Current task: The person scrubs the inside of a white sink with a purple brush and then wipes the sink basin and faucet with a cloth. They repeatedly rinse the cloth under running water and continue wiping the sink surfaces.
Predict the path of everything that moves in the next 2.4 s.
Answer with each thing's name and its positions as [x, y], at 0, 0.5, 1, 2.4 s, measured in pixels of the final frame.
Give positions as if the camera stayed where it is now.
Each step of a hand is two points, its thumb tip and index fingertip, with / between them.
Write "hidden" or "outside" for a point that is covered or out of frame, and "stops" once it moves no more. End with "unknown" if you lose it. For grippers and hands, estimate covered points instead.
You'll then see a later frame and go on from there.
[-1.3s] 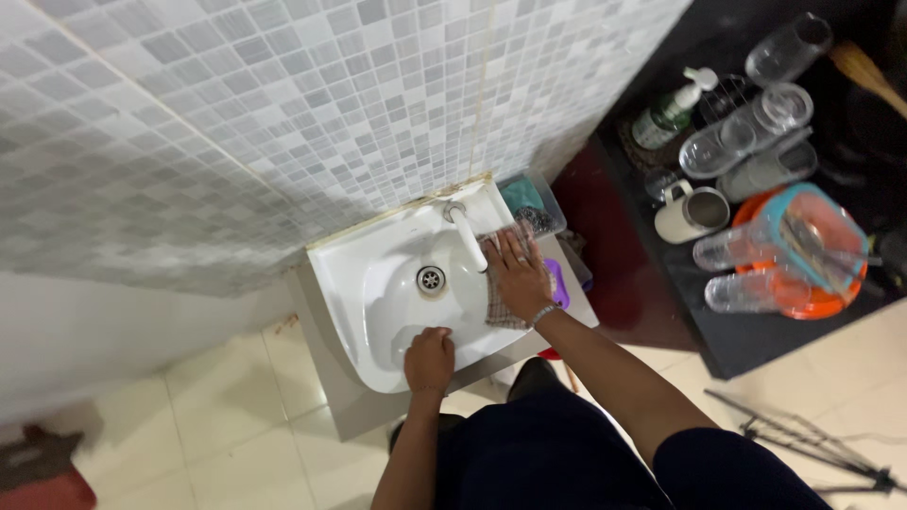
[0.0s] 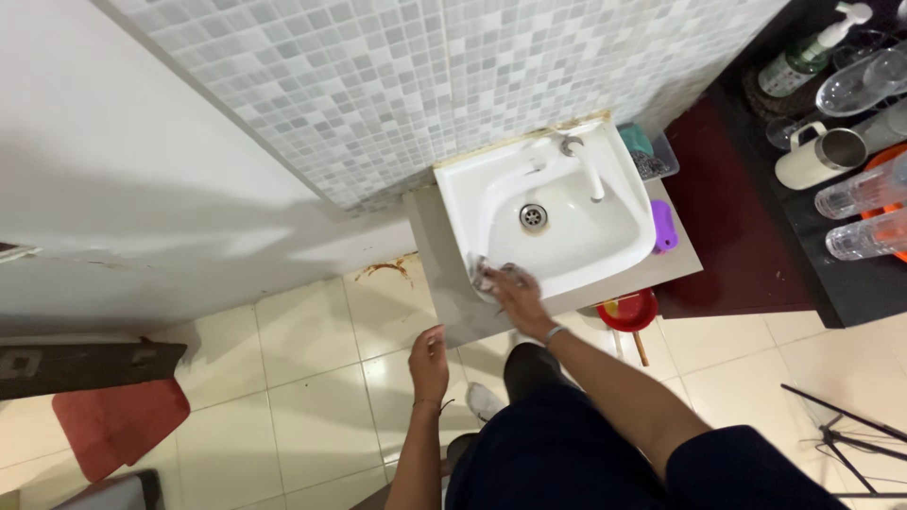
brown checkered cloth: [486, 276] [462, 200] [523, 173] [531, 234]
left hand: [439, 336]/[441, 329] [444, 289]/[449, 282] [442, 227]/[450, 224] [536, 262]/[538, 232]
right hand: [493, 290]/[485, 275] [464, 193]/[490, 168] [557, 163]/[574, 178] [592, 277]/[604, 266]

